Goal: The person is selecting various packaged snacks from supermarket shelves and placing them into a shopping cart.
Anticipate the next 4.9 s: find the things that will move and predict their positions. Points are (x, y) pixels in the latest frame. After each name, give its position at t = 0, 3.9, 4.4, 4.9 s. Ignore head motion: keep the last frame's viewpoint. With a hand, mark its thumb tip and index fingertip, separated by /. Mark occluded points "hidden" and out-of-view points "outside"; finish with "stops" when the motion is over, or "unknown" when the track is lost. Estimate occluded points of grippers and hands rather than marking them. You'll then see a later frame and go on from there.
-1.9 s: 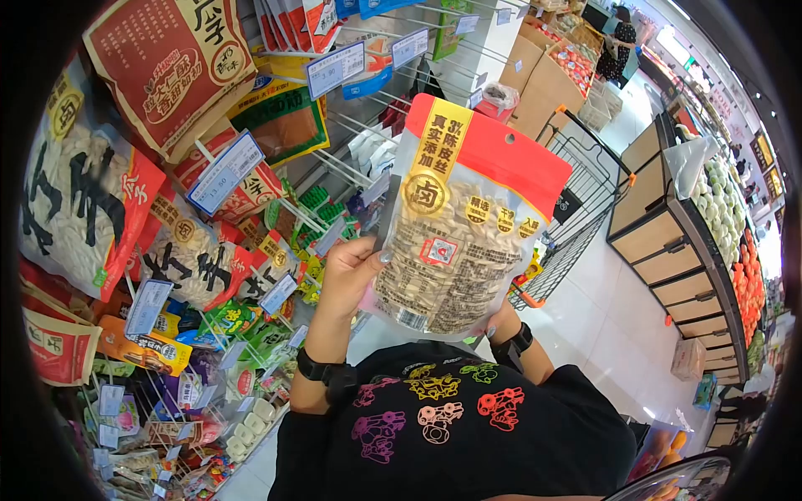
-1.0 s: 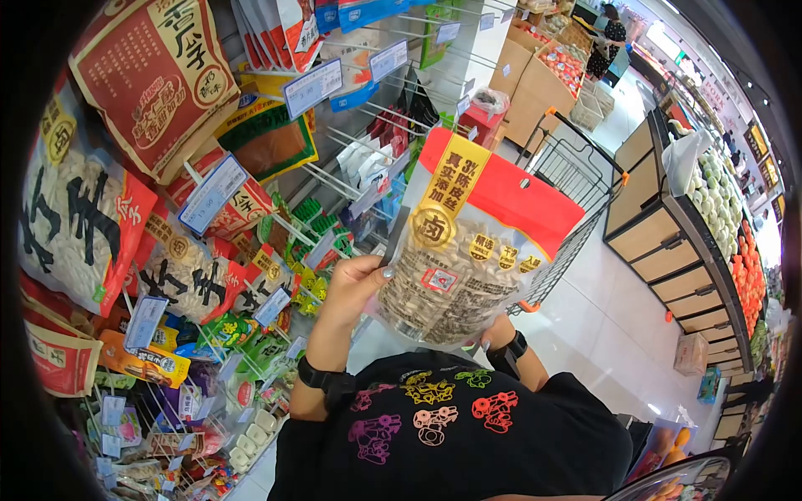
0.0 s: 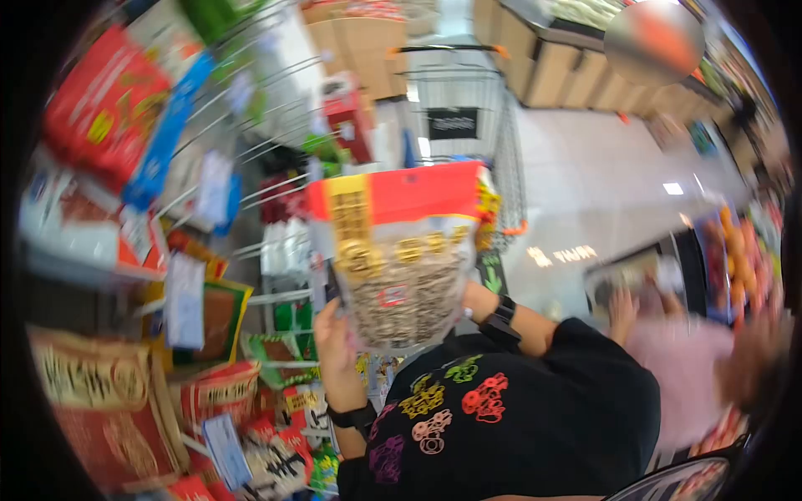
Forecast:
red and clear sunflower seed bag: (399, 257) (412, 238) (438, 209) (517, 163)
left hand: (339, 315)/(330, 300) (413, 300)/(400, 251) (425, 284)/(412, 239) (453, 228)/(450, 217)

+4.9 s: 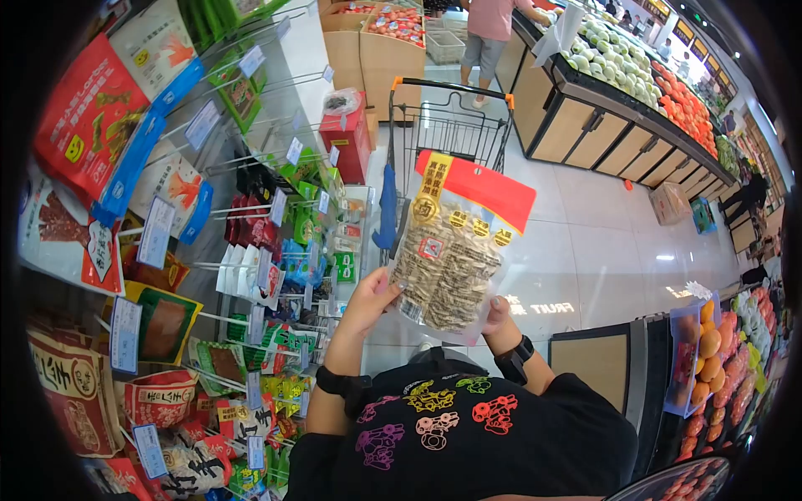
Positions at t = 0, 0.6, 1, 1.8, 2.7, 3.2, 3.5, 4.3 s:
red and clear sunflower seed bag: (456, 248) (526, 200) (476, 147) (419, 169) (420, 160) (420, 160) (420, 160) hidden
yellow and orange snack packet: hidden (433, 261) (433, 261) (433, 261) (433, 261) (439, 274) (443, 233) (427, 246)
green snack packet: hidden (439, 236) (439, 236) (439, 236) (427, 205) (429, 174) (429, 174) (433, 260)
left hand: (402, 285)/(404, 272) (467, 263)/(481, 263) (453, 230)/(463, 242) (412, 230)/(412, 232) (423, 258)/(421, 255) (430, 240)/(427, 238) (425, 189)/(426, 188) (417, 243)/(415, 230)
right hand: (498, 293)/(460, 278) (511, 248)/(485, 242) (494, 223)/(477, 219) (441, 236)/(440, 241) (452, 263)/(447, 258) (461, 244)/(459, 242) (460, 198)/(460, 198) (453, 267)/(449, 263)

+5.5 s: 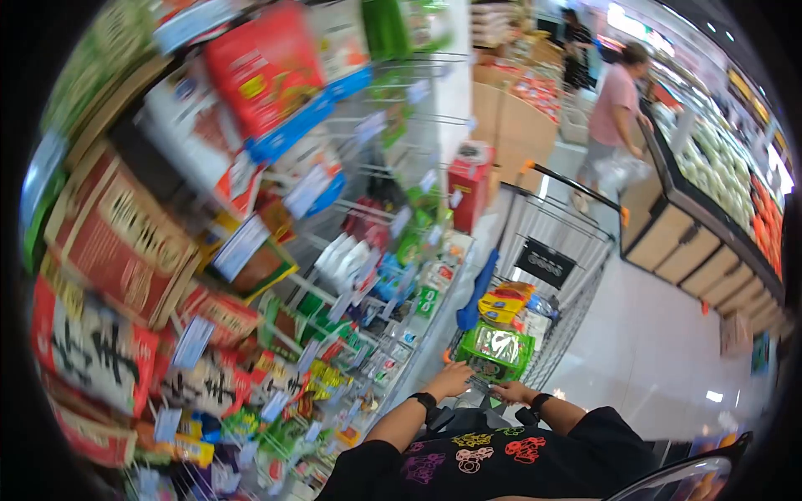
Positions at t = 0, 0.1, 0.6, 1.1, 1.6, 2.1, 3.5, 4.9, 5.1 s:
red and clear sunflower seed bag: (207, 382) (207, 382) (207, 382) (207, 382) (205, 384) (200, 383) (209, 451) (476, 392) (497, 378)
shopping cart with orange corners: (533, 286) (530, 288) (517, 323) stops
left hand: (469, 387)/(472, 373) (463, 394)/(468, 378) (394, 441)/(396, 426) (227, 432)/(209, 419) (213, 414)/(191, 407) (215, 418)/(190, 409) (260, 485)/(257, 462) (439, 397)/(438, 396) (452, 384)/(447, 386)
right hand: (492, 387)/(495, 397) (485, 394)/(491, 404) (457, 422)/(472, 424) (369, 408)/(377, 405) (219, 377)/(212, 356) (223, 384)/(213, 371) (259, 419)/(245, 400) (487, 400)/(489, 396) (492, 390)/(496, 388)

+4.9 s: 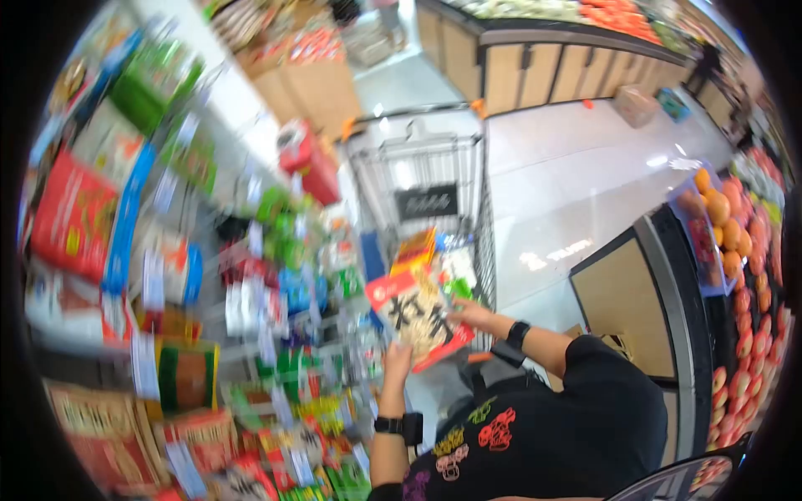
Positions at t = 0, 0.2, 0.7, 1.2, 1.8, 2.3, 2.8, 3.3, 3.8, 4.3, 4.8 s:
red and clear sunflower seed bag: (420, 318) (436, 289) (425, 284) (421, 288) (424, 302) outside stops
red and clear sunflower seed bag: outside outside outside outside outside outside outside outside outside outside (226, 500)
shopping cart with orange corners: (426, 232) (426, 232) (426, 232) (426, 232) (426, 232) (425, 248) (426, 269) (428, 305) (427, 346) stops
left hand: (408, 346)/(408, 346) (413, 327)/(411, 332) (411, 324)/(411, 325) (412, 334)/(402, 332) (415, 346)/(399, 334) (456, 446)/(439, 436) (428, 457)/(419, 450) (372, 483)/(359, 473) outside outside outside
right hand: (447, 315)/(447, 310) (447, 303)/(451, 298) (439, 313)/(441, 302) (435, 315)/(444, 307) (435, 342)/(440, 342) (438, 364)/(443, 358) (445, 391)/(450, 383) (447, 414)/(449, 401) (334, 451)/(326, 436) (212, 478)/(209, 463) (217, 472)/(207, 457)

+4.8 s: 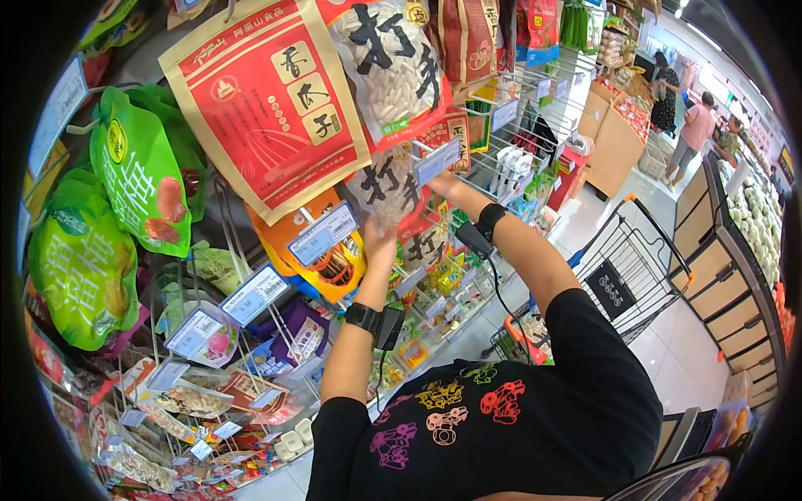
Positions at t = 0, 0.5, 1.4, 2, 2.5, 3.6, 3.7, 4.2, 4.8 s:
red and clear sunflower seed bag: (388, 185) (402, 187) (474, 215) (481, 250) (494, 285) (472, 345) (463, 362) (440, 409) (436, 417)
left hand: (395, 225)/(375, 213) (413, 232)/(398, 213) (483, 265)/(477, 238) (488, 291)/(484, 278) (496, 311)/(490, 307) (479, 385)/(454, 369) (470, 397)/(444, 381) (437, 435)/(420, 421) (428, 435)/(412, 414)
right hand: (415, 174)/(416, 164) (424, 180)/(429, 164) (502, 199)/(502, 193) (510, 239)/(513, 233) (511, 282)/(503, 288) unknown

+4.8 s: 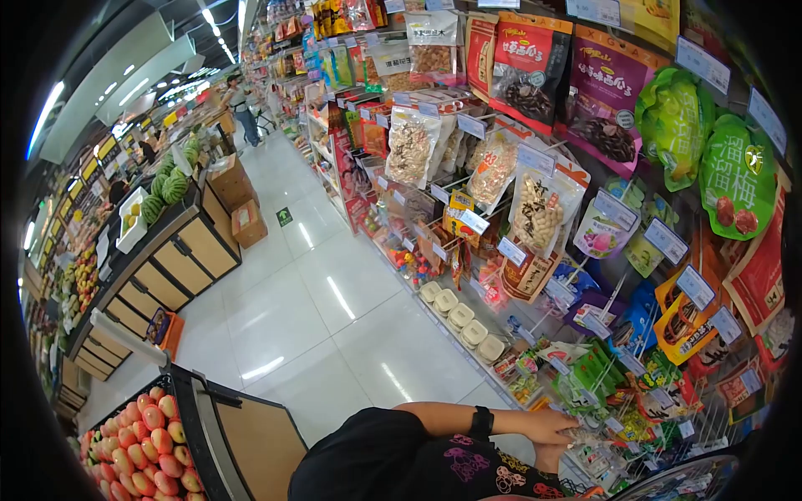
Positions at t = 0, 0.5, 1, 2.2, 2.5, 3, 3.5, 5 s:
red and clear sunflower seed bag: (586, 446) (586, 449) (573, 446) (568, 458) (571, 460) (570, 453) (585, 500) outside
left hand: (565, 442)/(577, 425) (561, 441)/(567, 431) (548, 447)/(551, 432) (534, 464)/(569, 446) (534, 465)/(576, 450) (536, 459)/(576, 446) (578, 480)/(596, 486) outside

